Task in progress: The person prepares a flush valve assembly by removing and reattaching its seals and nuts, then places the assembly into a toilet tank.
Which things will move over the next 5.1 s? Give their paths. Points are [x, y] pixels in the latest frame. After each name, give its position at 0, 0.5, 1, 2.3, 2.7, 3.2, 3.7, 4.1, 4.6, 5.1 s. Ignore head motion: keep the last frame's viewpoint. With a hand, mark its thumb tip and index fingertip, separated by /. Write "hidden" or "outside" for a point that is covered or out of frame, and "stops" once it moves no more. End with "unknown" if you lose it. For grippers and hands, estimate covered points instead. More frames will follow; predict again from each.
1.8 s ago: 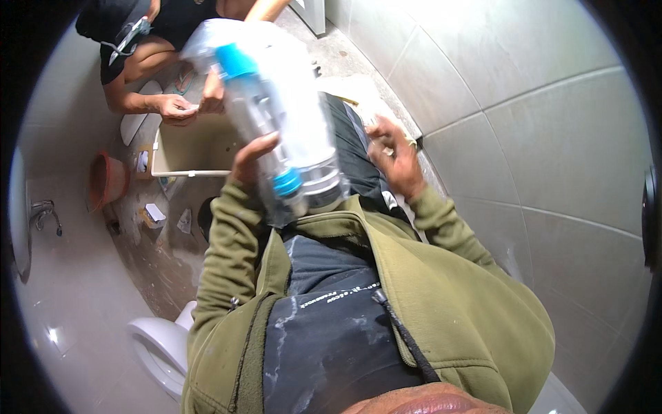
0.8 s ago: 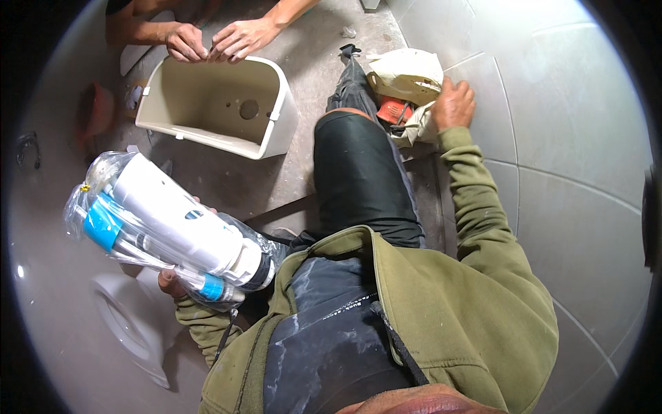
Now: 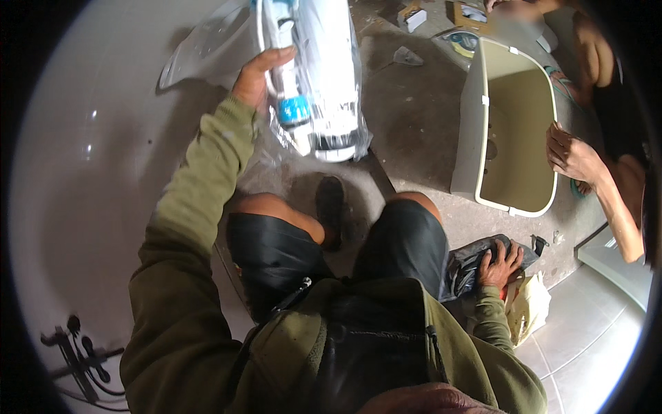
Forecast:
white flush valve: [331, 70] [329, 103] [315, 129] [282, 155] [301, 150] [299, 160] [292, 157] [281, 179] [287, 178] [282, 187]
fill valve with blue float: [284, 57] [294, 101] [284, 123] [250, 149] [263, 134] [260, 151] [259, 152] [246, 172] [257, 180] [252, 191]
clear plastic bag: [310, 72] [313, 103] [301, 127] [275, 159] [287, 144] [283, 155] [278, 153] [275, 162] [271, 175] [275, 173]
left hand: [288, 54]/[302, 54] [292, 91]/[306, 87] [285, 125]/[297, 122] [255, 126]/[237, 114] [271, 130]/[263, 126] [272, 146]/[258, 147] [257, 150]/[249, 148] [231, 138]/[230, 139] [211, 126]/[201, 113] [200, 127]/[212, 127]
right hand: [491, 253]/[500, 242] [496, 249]/[503, 237] [438, 210]/[448, 205] [234, 157]/[250, 118] [263, 166]/[283, 126] [270, 164]/[288, 129] [266, 166]/[289, 128] [254, 181]/[269, 148] [268, 189]/[281, 148] [265, 204]/[274, 154]

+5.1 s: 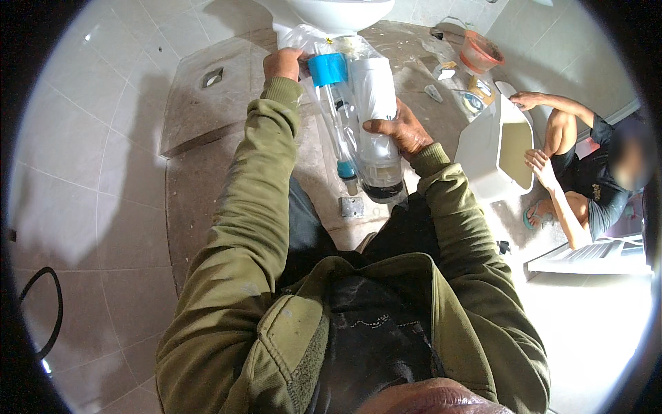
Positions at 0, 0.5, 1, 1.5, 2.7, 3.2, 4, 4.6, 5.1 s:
white flush valve: [376, 124] [367, 136] [374, 128] [397, 137] [382, 123] [402, 123] [406, 119] [421, 116] [413, 118]
fill valve with blue float: [336, 117] [327, 134] [329, 131] [357, 122] [347, 105] [384, 89] [388, 85] [400, 86] [418, 77]
clear plastic bag: [357, 116] [342, 131] [347, 127] [376, 137] [370, 111] [394, 114] [393, 107] [407, 107] [400, 107]
left hand: [296, 44]/[302, 53] [291, 55]/[288, 55] [294, 57]/[290, 65] [301, 71]/[310, 68] [367, 69]/[362, 61] [387, 96]/[375, 94] [357, 94]/[346, 95] [347, 120]/[346, 113] [328, 110]/[338, 104]
right hand: [367, 126]/[369, 100] [350, 138]/[350, 111] [367, 138]/[366, 116] [383, 108]/[356, 109] [378, 104]/[393, 92] [418, 84]/[414, 85] [423, 84]/[427, 84] [441, 82]/[445, 79] [451, 84]/[437, 80]

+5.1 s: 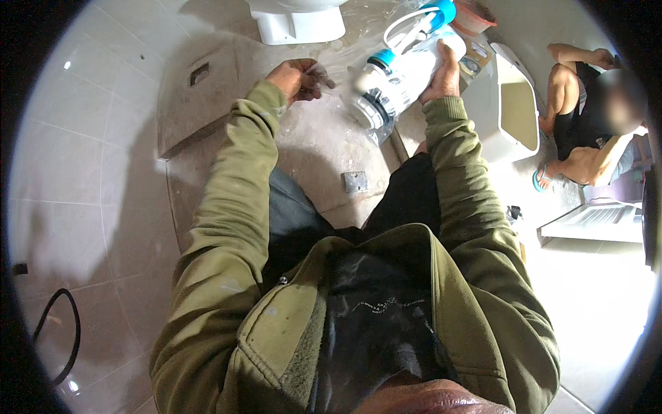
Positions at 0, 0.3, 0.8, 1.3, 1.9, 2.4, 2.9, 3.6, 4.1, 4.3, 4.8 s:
white flush valve: [408, 81] [413, 80] [391, 82] [381, 82] [374, 96] [370, 101] [367, 111] [363, 114] [360, 112] [370, 108] [373, 84]
fill valve with blue float: [408, 39] [413, 41] [366, 51] [350, 59] [346, 77] [343, 82] [343, 88] [343, 93] [336, 89] [342, 83] [337, 68]
clear plastic bag: [393, 70] [408, 71] [388, 75] [379, 76] [375, 83] [381, 67] [391, 64] [393, 65] [398, 71] [404, 68] [425, 65]
left hand: [319, 82]/[329, 75] [322, 60]/[329, 40] [374, 57]/[366, 53] [362, 69]/[364, 61] [358, 99]/[363, 80] [354, 101]/[362, 81] [352, 108]/[361, 87] [354, 110]/[362, 89] [350, 104]/[359, 88] [358, 97]/[366, 85] [356, 82]/[358, 63]
right hand: [442, 43]/[427, 41] [443, 45]/[431, 45] [401, 43]/[400, 40] [388, 49]/[388, 41] [400, 41]/[406, 45] [404, 34]/[408, 31] [408, 41]/[407, 46] [400, 40]/[413, 51] [419, 51]/[414, 57] [424, 52]/[415, 54] [445, 50]/[445, 45]

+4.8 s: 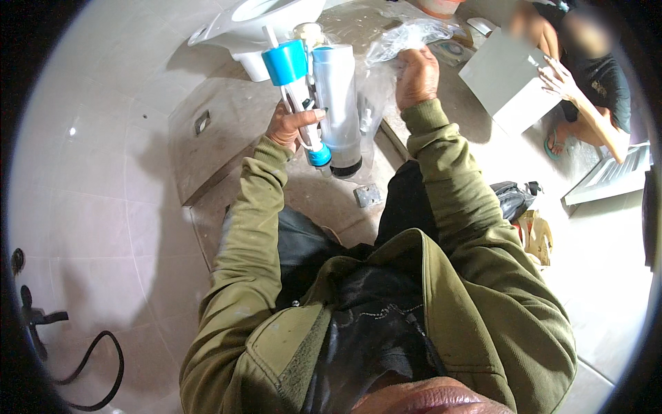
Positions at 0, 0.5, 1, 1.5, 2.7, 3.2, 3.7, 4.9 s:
white flush valve: [339, 109] [293, 92] [293, 84] [323, 90] [315, 108] [342, 122] [313, 145] [374, 109]
fill valve with blue float: [301, 106] [248, 102] [249, 93] [277, 87] [268, 100] [311, 128] [319, 112] hidden
clear plastic bag: [383, 72] [420, 101] [480, 149] [473, 157] [479, 168] hidden hidden hidden
white toilet seat lid: hidden hidden hidden hidden hidden [256, 309] [256, 309] [258, 335]
left hand: [321, 114]/[320, 92] [275, 86]/[271, 74] [257, 91]/[255, 79] [289, 90]/[292, 80] [275, 92]/[285, 86] [289, 75]/[299, 75] [236, 87]/[263, 79] [227, 334]/[222, 334]
right hand: [399, 48]/[398, 43] [476, 46]/[468, 51] [506, 164]/[512, 157] [476, 80]/[479, 56] [491, 165]/[492, 161] [497, 117]/[496, 100] [341, 106]/[310, 120] [349, 67]/[319, 88]

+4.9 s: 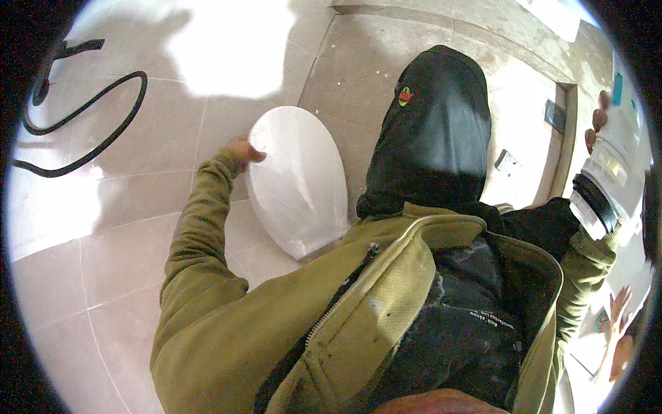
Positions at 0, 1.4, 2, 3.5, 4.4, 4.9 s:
white flush valve: [615, 166] [566, 115] [561, 120] [571, 95] [564, 117] [564, 114]
fill valve with blue float: hidden [600, 94] [595, 123] [611, 105] [611, 136] [616, 132]
white toilet seat lid: [298, 181] [249, 140] stops
left hand: [265, 154]/[260, 150] [594, 86]/[572, 56] [595, 97]/[589, 91] [595, 54]/[591, 74] [598, 87]/[592, 102] [597, 81]/[594, 97]

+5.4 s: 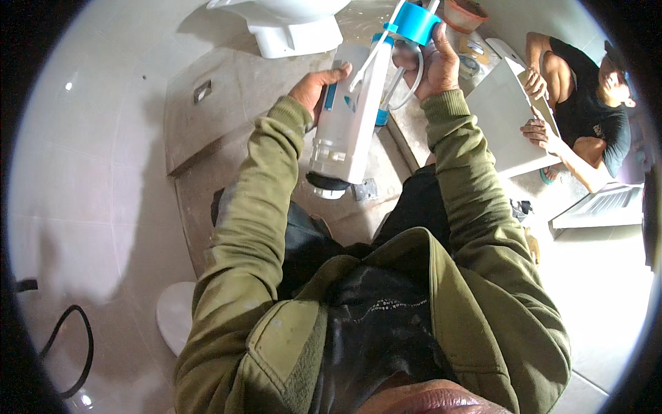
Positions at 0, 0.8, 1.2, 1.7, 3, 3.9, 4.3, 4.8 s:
white flush valve: [346, 119] [344, 102] [345, 112] [344, 114] [346, 115] [352, 129] [340, 132] [312, 110]
fill valve with blue float: [399, 70] [405, 58] [399, 65] [400, 79] [401, 64] [417, 58] [415, 70] [393, 88]
left hand: [350, 66]/[359, 79] [350, 54]/[355, 59] [354, 63]/[356, 70] [349, 71]/[354, 65] [364, 81]/[360, 56] [363, 72]/[353, 59] [354, 81]/[362, 77] [289, 55]/[310, 57]
right hand: [446, 25]/[415, 26] [448, 31]/[404, 25] [431, 26]/[408, 22] [421, 28]/[409, 39] [421, 31]/[414, 24] [446, 31]/[418, 36] [449, 35]/[425, 37] [422, 38]/[414, 48]

